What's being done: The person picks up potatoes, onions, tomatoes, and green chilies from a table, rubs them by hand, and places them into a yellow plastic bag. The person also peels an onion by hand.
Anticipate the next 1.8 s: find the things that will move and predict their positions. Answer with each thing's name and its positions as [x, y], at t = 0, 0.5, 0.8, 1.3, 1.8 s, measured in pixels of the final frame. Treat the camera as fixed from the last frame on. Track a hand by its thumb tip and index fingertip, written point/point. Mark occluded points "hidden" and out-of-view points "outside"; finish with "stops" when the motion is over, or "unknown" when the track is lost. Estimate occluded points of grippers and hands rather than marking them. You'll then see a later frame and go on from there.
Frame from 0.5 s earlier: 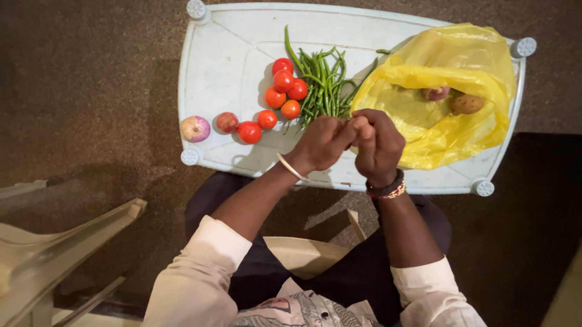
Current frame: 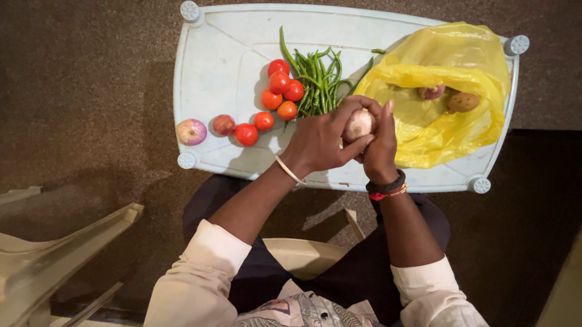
purple onion: [359, 124] [344, 123] [361, 123] [337, 112] [366, 126]
left hand: [371, 139]/[360, 107] [330, 92]/[332, 141] [366, 132]/[342, 116] [340, 91]/[338, 128] [372, 145]/[359, 109]
right hand: [393, 103]/[352, 101] [334, 131]/[349, 104] [375, 101]/[353, 127] [361, 120]/[354, 114] [385, 102]/[359, 127]

